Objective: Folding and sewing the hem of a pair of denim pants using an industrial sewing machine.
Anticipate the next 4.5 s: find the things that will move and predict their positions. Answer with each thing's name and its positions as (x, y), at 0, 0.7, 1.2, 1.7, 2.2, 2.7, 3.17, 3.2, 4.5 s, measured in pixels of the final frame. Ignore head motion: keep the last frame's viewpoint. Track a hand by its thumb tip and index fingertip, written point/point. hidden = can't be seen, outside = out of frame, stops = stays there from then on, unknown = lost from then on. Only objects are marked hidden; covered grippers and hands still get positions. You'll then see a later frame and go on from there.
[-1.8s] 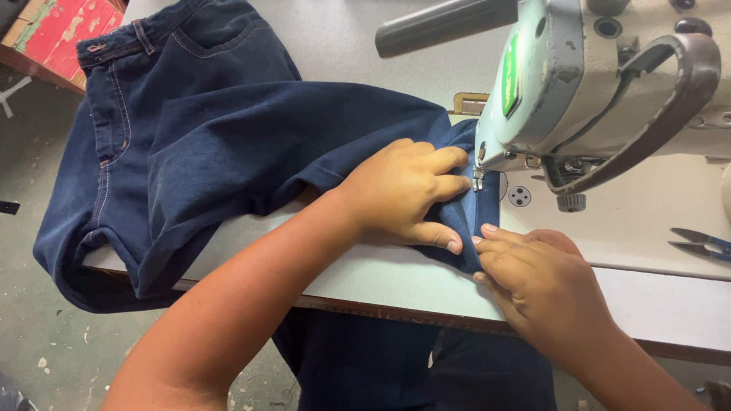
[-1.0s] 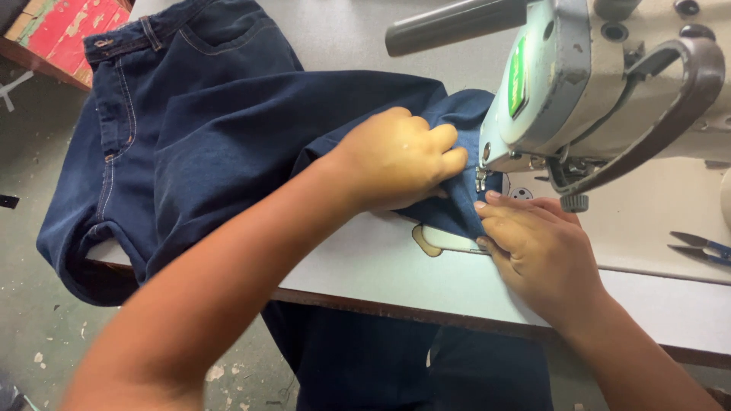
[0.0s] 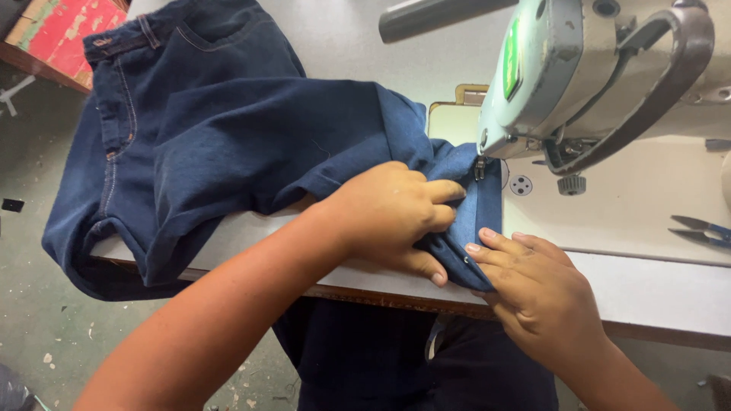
left hand: (445, 289)/(429, 230) (463, 314)/(447, 243) (456, 329)/(469, 244) (474, 310)/(471, 215) (463, 298)/(446, 223) (461, 279)/(446, 216) (465, 227)/(451, 179) (466, 222)/(450, 176) (468, 326)/(447, 259)
right hand: (496, 287)/(471, 267) (496, 293)/(473, 270) (493, 278)/(476, 276) (494, 285)/(475, 267) (497, 291)/(472, 271) (496, 277)/(475, 272) (490, 240)/(472, 221) (491, 234)/(472, 219) (496, 269)/(483, 268)

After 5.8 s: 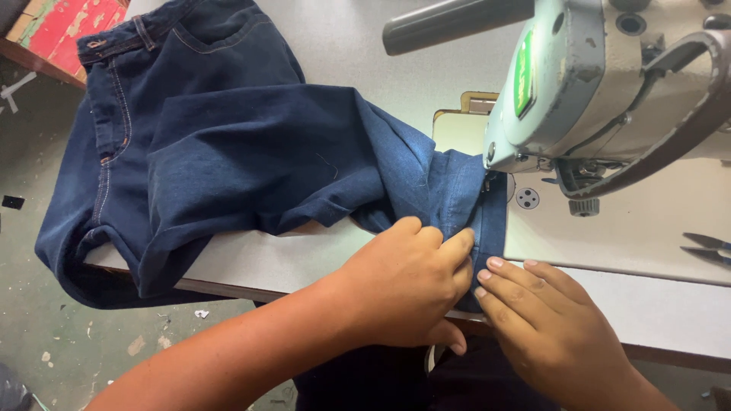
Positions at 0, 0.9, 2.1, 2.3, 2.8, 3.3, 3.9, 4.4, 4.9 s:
dark blue denim pants: (243, 154) (245, 156) (240, 144) (239, 143) (240, 140) (236, 169) (235, 174) stops
left hand: (464, 351)/(453, 268) (473, 345)/(451, 262) (480, 285)/(452, 220) (482, 266)/(452, 206) (485, 250)/(454, 201) (453, 311)/(443, 322) (465, 333)/(445, 256) (499, 316)/(504, 192) (466, 352)/(438, 259)
right hand: (497, 313)/(478, 292) (502, 312)/(493, 308) (506, 268)/(495, 265) (510, 243)/(503, 252) (503, 241)/(495, 242) (507, 247)/(497, 245) (485, 313)/(473, 300) (478, 318)/(476, 303) (492, 295)/(479, 287)

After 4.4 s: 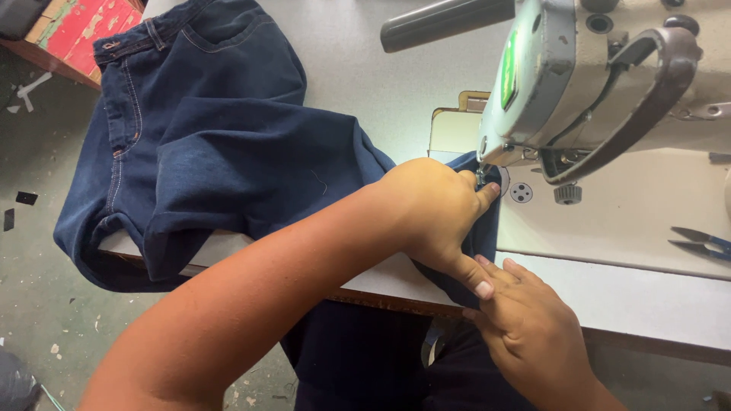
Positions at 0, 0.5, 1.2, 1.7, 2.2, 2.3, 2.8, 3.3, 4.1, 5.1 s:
left hand: (492, 302)/(500, 188) (460, 335)/(436, 250) (466, 333)/(475, 224) (507, 301)/(491, 186) (473, 348)/(464, 247) (464, 357)/(450, 265) (466, 331)/(438, 257) (462, 312)/(435, 244) (477, 259)/(441, 214) (496, 281)/(502, 177)
right hand: (473, 307)/(472, 294) (487, 284)/(475, 277) (496, 291)/(479, 283) (488, 300)/(482, 285) (491, 304)/(479, 285) (492, 303)/(478, 287) (490, 304)/(477, 288) (491, 298)/(477, 285) (488, 262)/(478, 246) (489, 298)/(488, 304)

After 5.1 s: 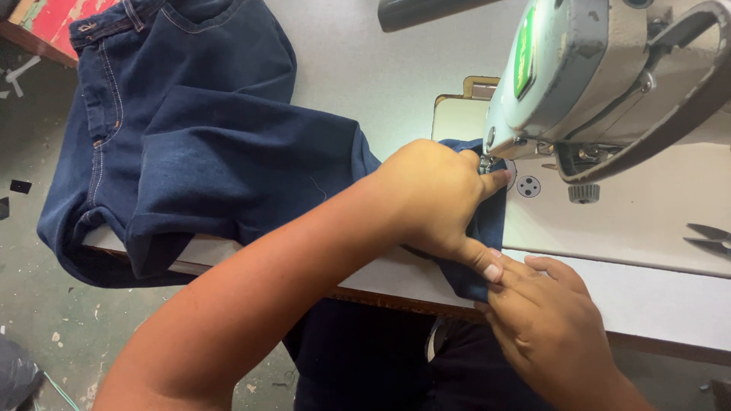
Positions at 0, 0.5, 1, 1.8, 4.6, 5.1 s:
dark blue denim pants: (232, 160) (238, 164) (233, 160) (242, 161) (240, 151) (216, 155)
left hand: (500, 282)/(508, 171) (480, 289)/(486, 187) (469, 333)/(439, 250) (477, 313)/(460, 264) (473, 282)/(485, 200) (397, 281)/(421, 209)
right hand: (493, 298)/(490, 304) (493, 299)/(483, 295) (494, 300)/(477, 283) (491, 279)/(479, 276) unknown

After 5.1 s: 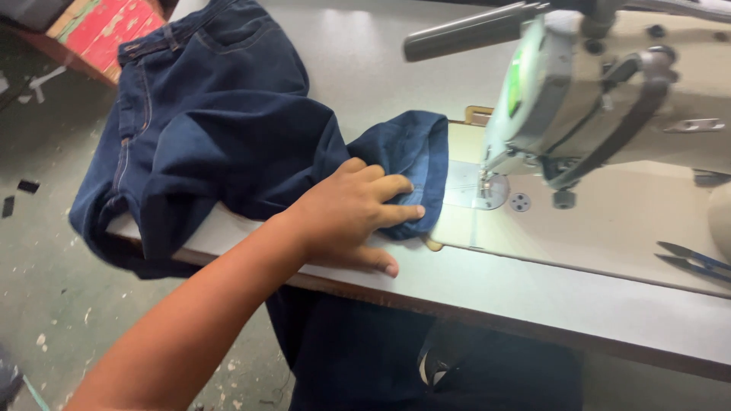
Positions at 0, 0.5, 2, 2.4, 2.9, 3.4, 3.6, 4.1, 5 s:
dark blue denim pants: (243, 152) (209, 176) stops
blue-handled thread snips: (700, 264) (649, 271) (451, 240) (445, 240) (443, 241) (461, 240) (465, 246) (447, 243) (537, 269)
left hand: (396, 275)/(420, 212) (415, 250)/(389, 267) (424, 254)/(400, 251) (424, 252)/(400, 251) (424, 254)/(399, 255) (408, 240)/(411, 258) (407, 238)/(408, 249) (396, 237)/(398, 244) (469, 331)/(435, 319)

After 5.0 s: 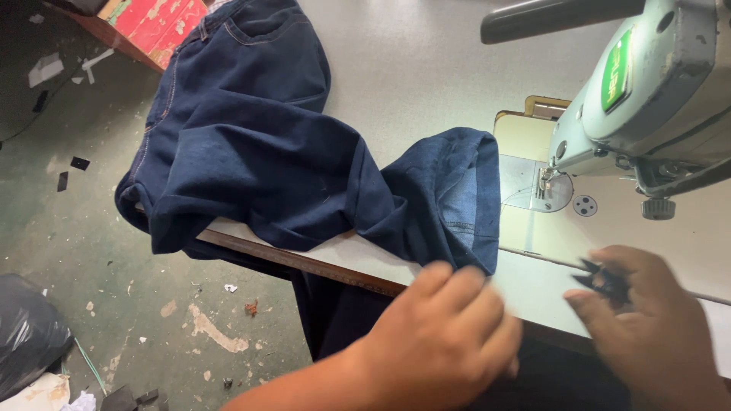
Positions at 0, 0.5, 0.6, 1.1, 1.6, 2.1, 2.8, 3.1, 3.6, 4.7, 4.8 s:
dark blue denim pants: (256, 162) (260, 161) (258, 160) (254, 157) (253, 155) (252, 158) (247, 153) (243, 153) (248, 165) (256, 188) (257, 189)
blue-handled thread snips: (605, 282) (571, 278) (557, 273) (482, 230) (462, 221) (463, 209) (552, 269) (524, 204) (490, 240) (623, 306) (628, 310)
left hand: (535, 349)/(491, 330) (404, 189)/(408, 204) (394, 184)/(398, 201) (387, 184)/(380, 199) (392, 184)/(387, 199) (396, 188)/(391, 205) (380, 180)/(376, 195) (372, 195)/(376, 203) (447, 362)/(448, 364) (429, 396)/(423, 330) (432, 365)/(443, 341)
right hand: (575, 299)/(601, 255) (556, 295)/(569, 260) (547, 291)/(556, 256) (481, 243)/(482, 226) (462, 235)/(470, 217) (440, 208)/(443, 183) (512, 272)/(526, 257) (498, 206)/(508, 158) (493, 221)/(492, 226) (593, 300)/(579, 281) (591, 313)/(578, 283)

